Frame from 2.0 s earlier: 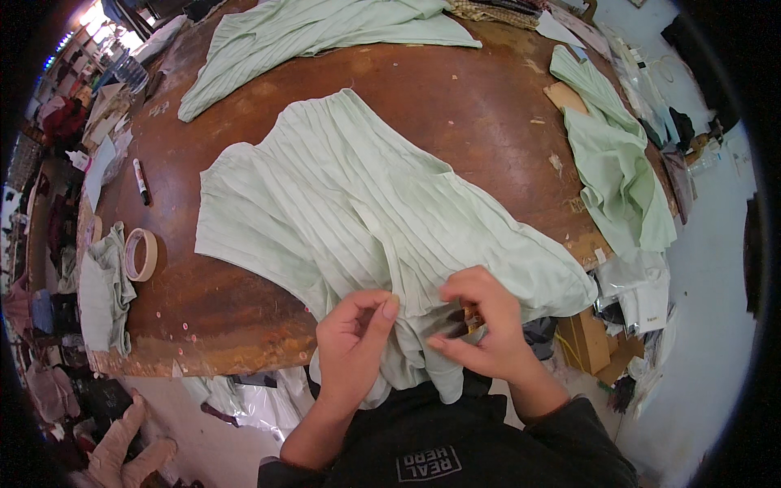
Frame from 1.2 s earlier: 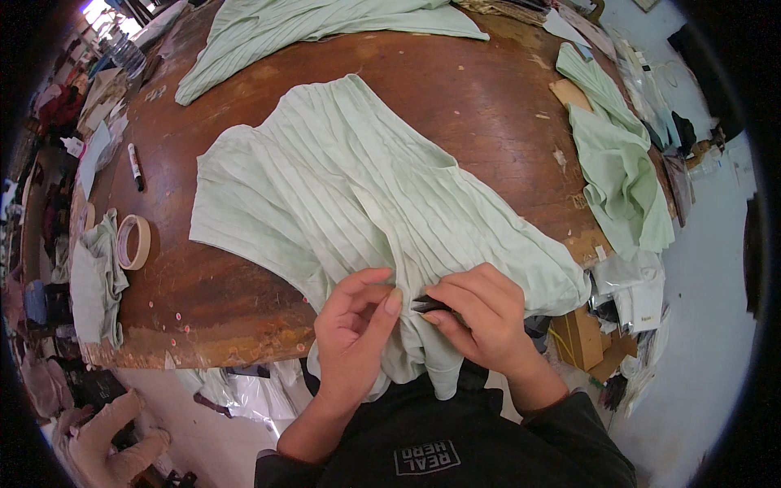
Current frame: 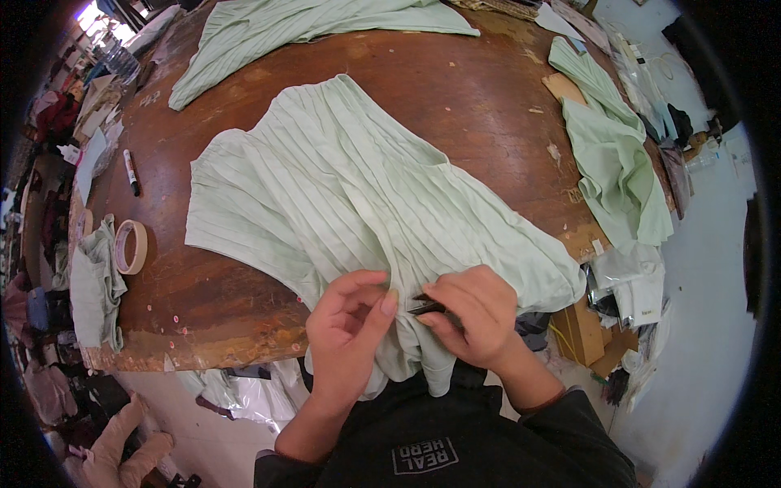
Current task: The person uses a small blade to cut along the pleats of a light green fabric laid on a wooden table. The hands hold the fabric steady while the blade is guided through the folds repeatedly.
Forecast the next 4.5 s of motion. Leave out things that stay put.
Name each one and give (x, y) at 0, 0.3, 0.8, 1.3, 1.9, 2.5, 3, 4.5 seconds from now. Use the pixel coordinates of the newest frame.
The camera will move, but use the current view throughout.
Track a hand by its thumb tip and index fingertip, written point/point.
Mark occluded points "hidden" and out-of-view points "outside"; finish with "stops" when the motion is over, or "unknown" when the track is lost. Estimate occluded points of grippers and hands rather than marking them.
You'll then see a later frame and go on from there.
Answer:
yellow and black thread snips: (432, 306) (425, 305) (423, 305) (432, 304) (424, 337) (453, 326) (444, 356) (423, 334)
left hand: (391, 300)/(380, 273) (392, 302)/(374, 270) (397, 303)/(377, 268) (398, 302)/(379, 267) (398, 297)/(391, 273) (394, 291)/(386, 288) (393, 299)/(385, 287) (396, 295)/(388, 270)
right hand: (423, 312)/(428, 290) (437, 317)/(437, 291) (444, 316)/(443, 297) (444, 312)/(446, 288) (418, 358)/(402, 329) (444, 336)/(437, 313) (441, 329)/(416, 338) (406, 353)/(398, 315)

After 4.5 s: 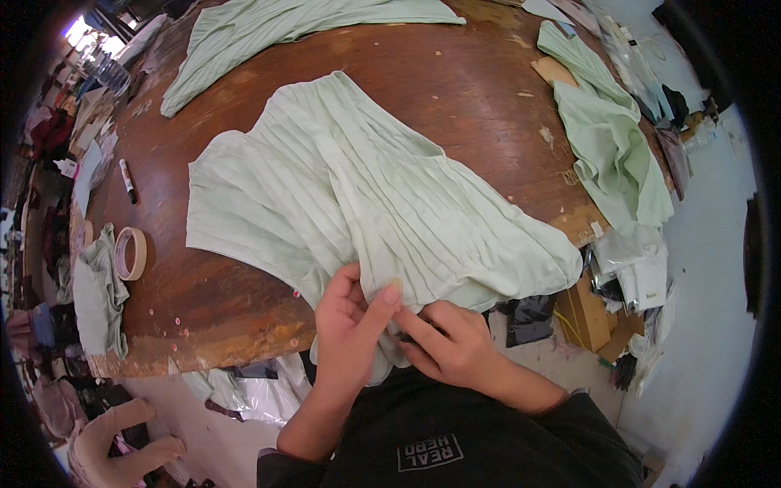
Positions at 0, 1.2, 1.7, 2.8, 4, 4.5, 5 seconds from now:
yellow and black thread snips: (421, 323) (433, 312) (424, 313) (433, 334) (436, 307) (444, 300) (465, 309)
left hand: (391, 285)/(382, 261) (399, 289)/(388, 282) (401, 291)/(390, 284) (402, 288)/(393, 280) (407, 292)/(398, 281) (405, 288)/(394, 277) (400, 270)/(391, 256)
right hand: (405, 343)/(394, 305) (425, 322)/(432, 292) (427, 322)/(432, 297) (434, 314)/(431, 297) (449, 318)/(448, 296) (448, 315)/(450, 289) (435, 289)/(444, 288)

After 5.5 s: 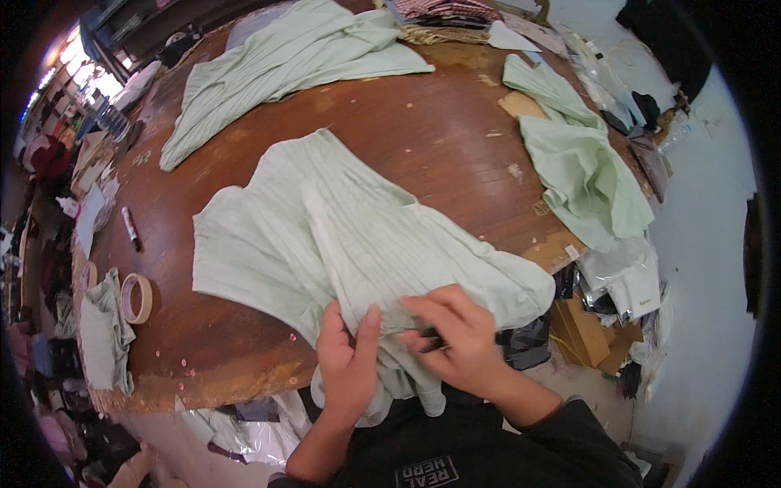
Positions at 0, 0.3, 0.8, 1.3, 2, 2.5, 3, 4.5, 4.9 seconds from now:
yellow and black thread snips: (431, 339) (406, 343) (414, 331) (432, 318) (415, 318) (416, 319) (433, 358) (445, 371) (423, 351)
left hand: (373, 310)/(368, 299) (373, 307)/(368, 294) (370, 302)/(364, 288) (372, 291)/(367, 272) (371, 294)/(371, 281) (372, 296)/(370, 279) (379, 302)/(374, 289) (381, 310)/(372, 295) (390, 312)/(382, 300)
right hand: (409, 333)/(410, 305) (400, 331)/(404, 320) (398, 324)/(412, 312) (419, 332)/(430, 307) (411, 326)/(417, 309) (411, 326)/(419, 312) (427, 335)/(406, 345) (428, 344)/(418, 337) (422, 332)/(407, 313)

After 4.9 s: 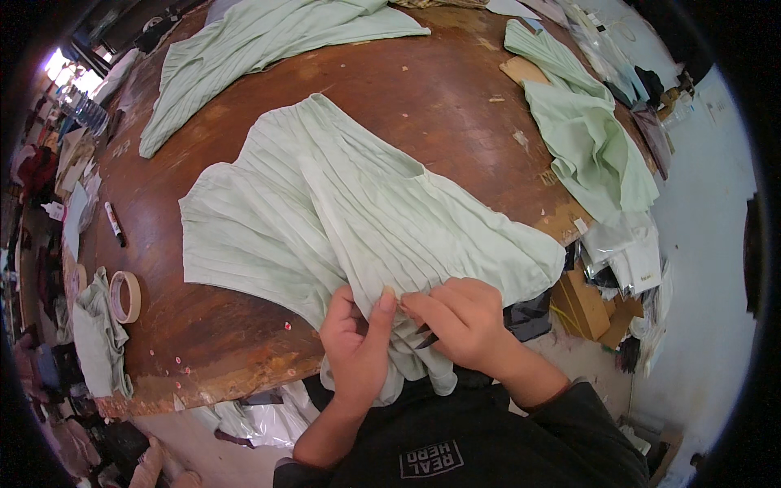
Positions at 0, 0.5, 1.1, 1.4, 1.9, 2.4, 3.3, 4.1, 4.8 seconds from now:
yellow and black thread snips: (427, 337) (502, 291) (434, 325) (447, 316) (467, 303) (452, 343) (443, 342) (464, 328) (455, 309)
left hand: (389, 296)/(380, 282) (383, 292)/(377, 280) (408, 290)/(396, 277) (402, 291)/(389, 277) (398, 289)/(384, 269) (392, 299)/(378, 276) (382, 301)/(365, 277) stops
right hand: (425, 316)/(408, 297) (465, 280)/(477, 273) (421, 310)/(422, 293) (426, 309)/(433, 294) (445, 315)/(457, 281) (445, 320)/(425, 331) (432, 319)/(417, 334) (434, 325)/(437, 303) (422, 304)/(426, 296)

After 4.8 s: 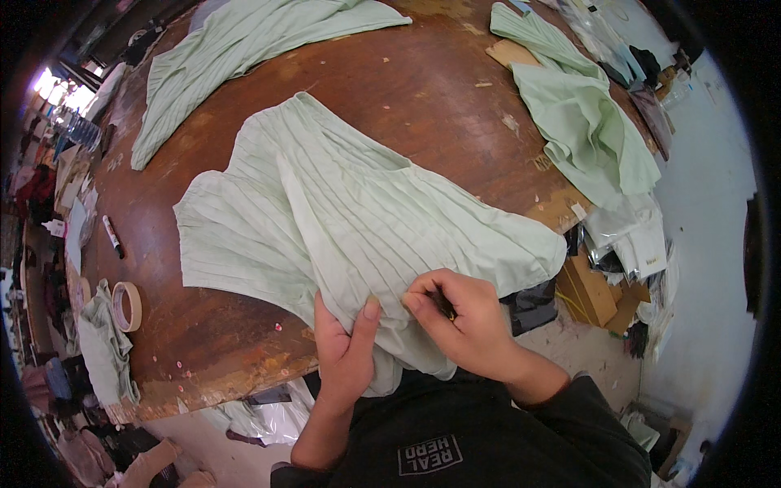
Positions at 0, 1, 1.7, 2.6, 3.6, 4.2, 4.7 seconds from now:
light green pleated garment: (354, 237) (348, 237) (349, 239) (365, 225) (377, 227) stops
yellow and black thread snips: (444, 305) (429, 319) (459, 325) (456, 314) (449, 315) (430, 291) (442, 316)
left hand: (371, 302)/(351, 272) (365, 302)/(345, 274) (370, 305)/(344, 269) (390, 281)/(369, 242) (400, 294)/(409, 304) (372, 274)/(368, 285) (387, 278)/(398, 289)
right hand: (409, 301)/(414, 293) (410, 324)/(418, 307) (421, 322)/(431, 298) (420, 315)/(431, 271) (424, 300)/(429, 290) (408, 278)/(413, 263) (407, 294)/(426, 283)

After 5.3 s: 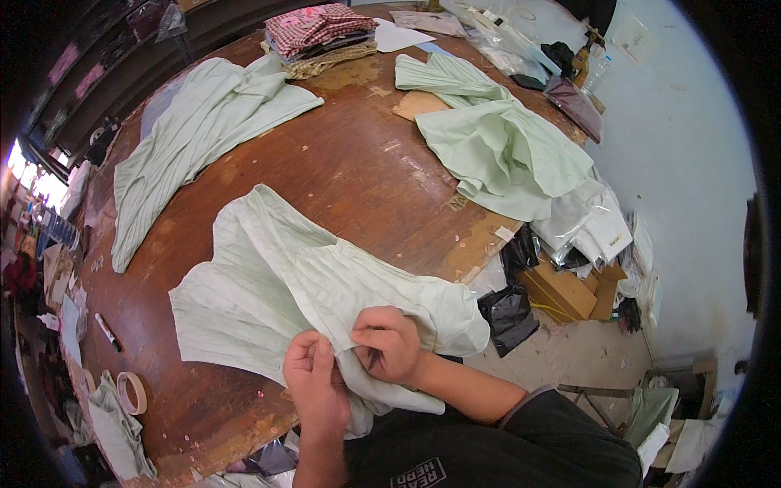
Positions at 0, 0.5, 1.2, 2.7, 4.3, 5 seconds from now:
light green pleated garment: (312, 298) (308, 297) (298, 291) (272, 306) (272, 305) (276, 311)
yellow and black thread snips: (373, 356) (357, 353) (357, 338) (362, 335) (394, 328) (381, 338)
left hand: (323, 341)/(325, 332) (295, 328)/(300, 317) (299, 321)/(301, 328) (312, 327)/(320, 323) (329, 347)/(308, 321) (346, 350)/(315, 324)
right hand: (352, 343)/(352, 332) (338, 340)/(334, 328) (331, 322)/(336, 318) (334, 330)/(333, 322) (369, 348)/(369, 307) (358, 332)/(352, 325)

